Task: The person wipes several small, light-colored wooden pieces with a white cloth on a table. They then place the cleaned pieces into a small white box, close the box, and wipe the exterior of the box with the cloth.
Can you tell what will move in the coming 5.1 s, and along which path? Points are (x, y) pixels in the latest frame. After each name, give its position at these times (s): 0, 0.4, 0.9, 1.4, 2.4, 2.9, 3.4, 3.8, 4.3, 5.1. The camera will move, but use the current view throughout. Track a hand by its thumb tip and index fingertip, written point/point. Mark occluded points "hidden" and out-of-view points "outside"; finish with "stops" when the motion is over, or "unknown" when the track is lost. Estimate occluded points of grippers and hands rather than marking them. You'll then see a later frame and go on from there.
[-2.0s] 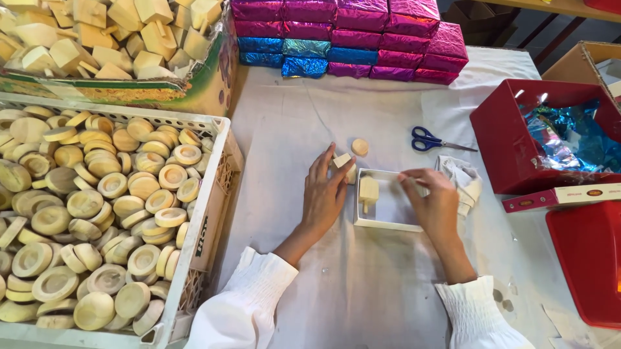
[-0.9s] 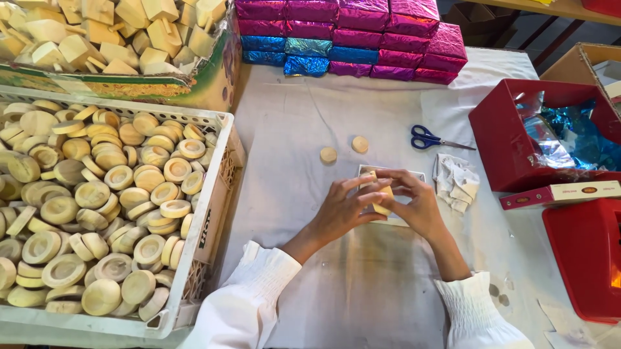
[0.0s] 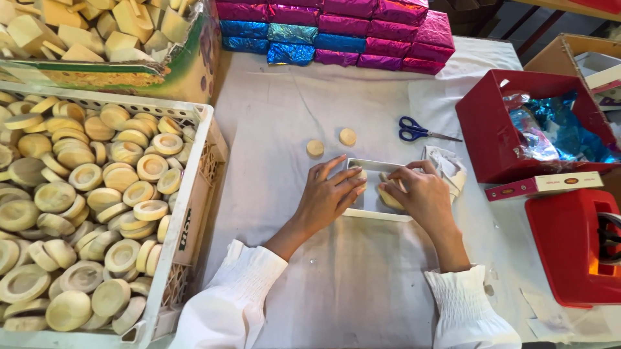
round wooden disc: (314, 147) (314, 147) (314, 147) (314, 147) (322, 161) (371, 187) (376, 195) (374, 200) stops
round wooden disc: (347, 137) (347, 137) (347, 137) (347, 137) (347, 137) (347, 137) (347, 137) (347, 137) (354, 135) (385, 176)
left hand: (360, 191)/(364, 180) (359, 190)/(363, 181) (358, 191)/(363, 181) (357, 190)/(363, 181) (328, 168)/(320, 155) (372, 202)/(364, 176) (356, 183)/(351, 167) (356, 183)/(351, 169) (362, 138)/(363, 129) (380, 187)/(398, 137)
right hand: (383, 185)/(393, 178) (401, 176)/(398, 169) (388, 186)/(394, 182) (390, 179)/(396, 174) (425, 157)/(428, 149) (379, 184)/(381, 174) (384, 191)/(383, 185) (386, 197)/(383, 189) (415, 163)/(416, 158) (429, 160)/(431, 151)

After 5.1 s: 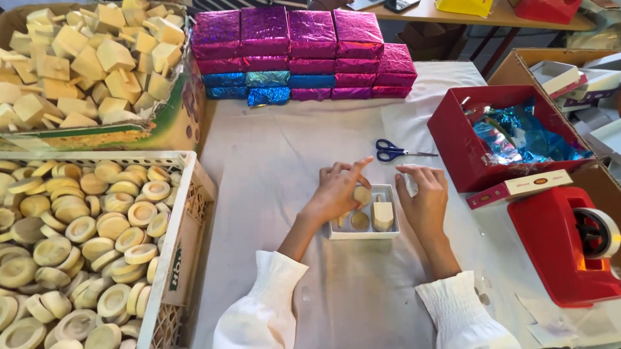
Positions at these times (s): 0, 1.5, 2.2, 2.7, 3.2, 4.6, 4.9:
round wooden disc: (362, 195) (346, 202) stops
white cloth: (411, 182) (371, 187) (363, 193) (372, 175) (374, 176) (329, 141) (278, 129)
left hand: (359, 206)/(369, 157) (366, 175)/(357, 155) (365, 167)/(356, 157) (375, 175)/(366, 167) (380, 185)/(375, 147) (333, 143)/(329, 124) (292, 125)/(286, 106)
right hand: (398, 176)/(398, 168) (393, 179)/(386, 170) (385, 180)/(382, 173) (395, 174)/(393, 160) (391, 174)/(401, 153) (434, 179)/(444, 158) (494, 194)/(481, 177)

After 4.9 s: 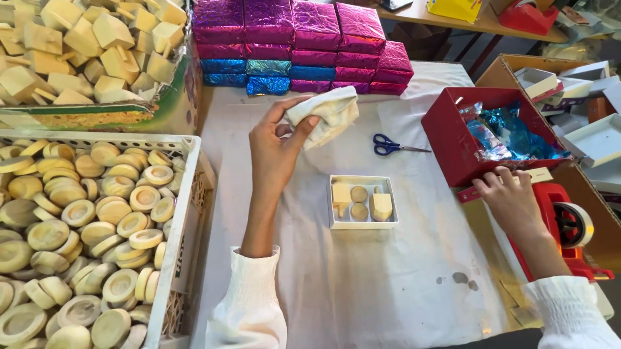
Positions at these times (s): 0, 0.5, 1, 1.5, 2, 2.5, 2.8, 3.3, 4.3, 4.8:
white cloth: (325, 116) (312, 107) (320, 111) (325, 114) (330, 117) (331, 121) (324, 120) (325, 120) (385, 187) (362, 197)
floral printed box lid: (506, 183) (429, 175) (373, 193) (367, 196) (369, 198) (367, 201) (366, 204) stops
left hand: (317, 118)/(310, 99) (301, 110)/(294, 90) (309, 112)/(302, 93) (316, 114)/(309, 95) (320, 117)/(315, 99) (323, 121)/(317, 102) (316, 120)/(310, 102) (319, 122)/(313, 103) (369, 198)/(364, 164) (375, 219)/(374, 168)
right hand: (491, 195)/(478, 178) (463, 185)/(478, 159) (411, 202)/(407, 193) (402, 200)/(399, 192) (401, 206)/(404, 197) (398, 205)/(400, 194) (397, 210)/(399, 199) (390, 198)/(405, 174) (381, 194)/(386, 174) (361, 216)/(357, 194)

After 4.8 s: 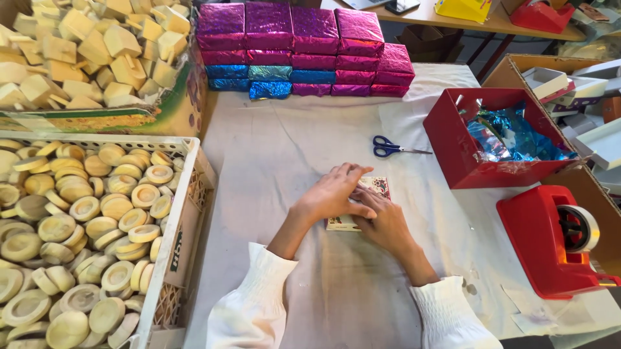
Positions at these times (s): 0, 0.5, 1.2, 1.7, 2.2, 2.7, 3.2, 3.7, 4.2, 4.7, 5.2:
white cloth: (357, 197) (351, 199) (355, 203) (370, 207) (347, 207) (371, 191) (355, 217) (338, 210) (367, 196) (340, 203) (362, 211)
left hand: (369, 218)/(369, 168) (346, 240)/(336, 181) (348, 237)/(333, 180) (349, 239)/(330, 186) (348, 237)/(327, 182) stops
right hand: (356, 215)/(352, 194) (351, 216)/(352, 189) (354, 209)/(350, 188) (365, 221)/(357, 205) (338, 228)/(331, 205) (361, 203)/(357, 184) (356, 236)/(344, 216) (338, 228)/(328, 205) (358, 209)/(353, 189) (337, 213)/(329, 189) (355, 226)/(347, 203)

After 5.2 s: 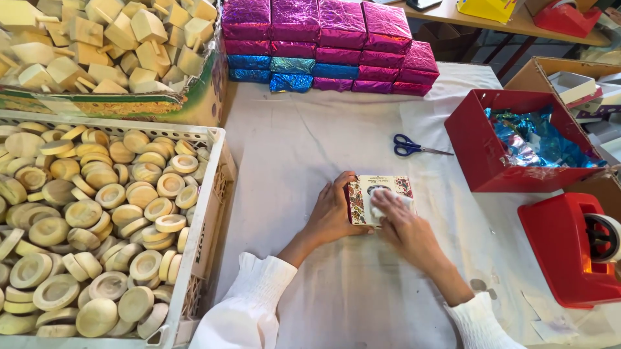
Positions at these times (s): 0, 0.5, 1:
white cloth: (388, 205) (396, 188) (369, 193)
right hand: (380, 219)/(373, 196) (384, 201)/(378, 183) (365, 208)/(358, 186)

